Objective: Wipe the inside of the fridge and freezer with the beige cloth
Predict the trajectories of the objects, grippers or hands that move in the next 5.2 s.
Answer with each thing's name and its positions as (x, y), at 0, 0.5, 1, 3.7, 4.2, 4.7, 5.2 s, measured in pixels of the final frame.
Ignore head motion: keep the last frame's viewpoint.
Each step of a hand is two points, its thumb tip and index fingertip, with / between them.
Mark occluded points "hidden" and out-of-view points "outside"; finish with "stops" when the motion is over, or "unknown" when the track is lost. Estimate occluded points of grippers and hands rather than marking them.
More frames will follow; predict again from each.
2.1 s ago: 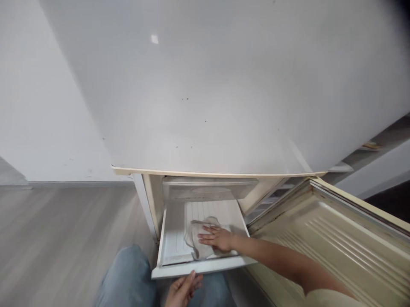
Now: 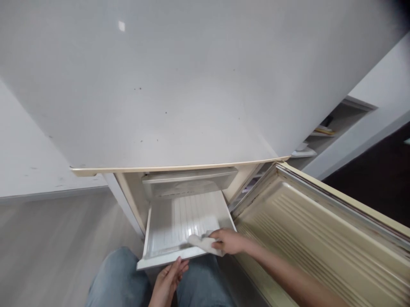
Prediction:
beige cloth: (205, 244) (210, 233) (185, 242) (213, 198) (158, 211) (194, 204) (201, 203)
white plastic freezer drawer: (187, 225) (187, 226) (188, 226) (185, 203) stops
left hand: (181, 258)/(184, 258) (172, 255)/(184, 258) (175, 262)/(182, 257) unknown
right hand: (214, 245)/(210, 244) (206, 251)/(204, 237) (199, 244)/(193, 243) (205, 204)/(211, 198) (159, 222)/(153, 219) (190, 210)/(191, 203) (197, 210)/(198, 205)

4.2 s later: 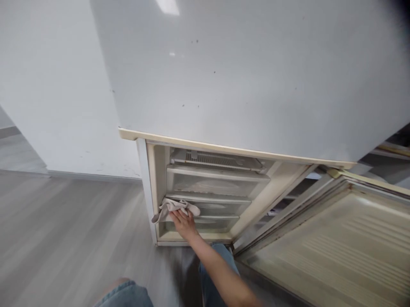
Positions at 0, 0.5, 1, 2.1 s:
beige cloth: (176, 208) (214, 210) (222, 212) (207, 215)
right hand: (175, 220)/(170, 214) (209, 216)/(210, 209) (217, 219)/(218, 213) (197, 220)/(199, 212)

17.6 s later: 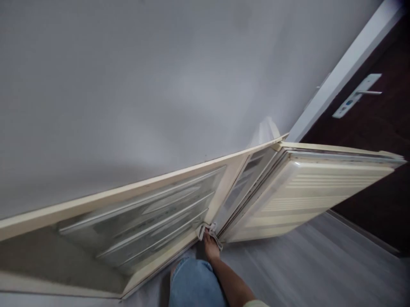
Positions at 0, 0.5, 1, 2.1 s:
beige cloth: (208, 232) (246, 235) (342, 242) (370, 190)
cream ribbed freezer door: (301, 194) (301, 194) (295, 202) (314, 226)

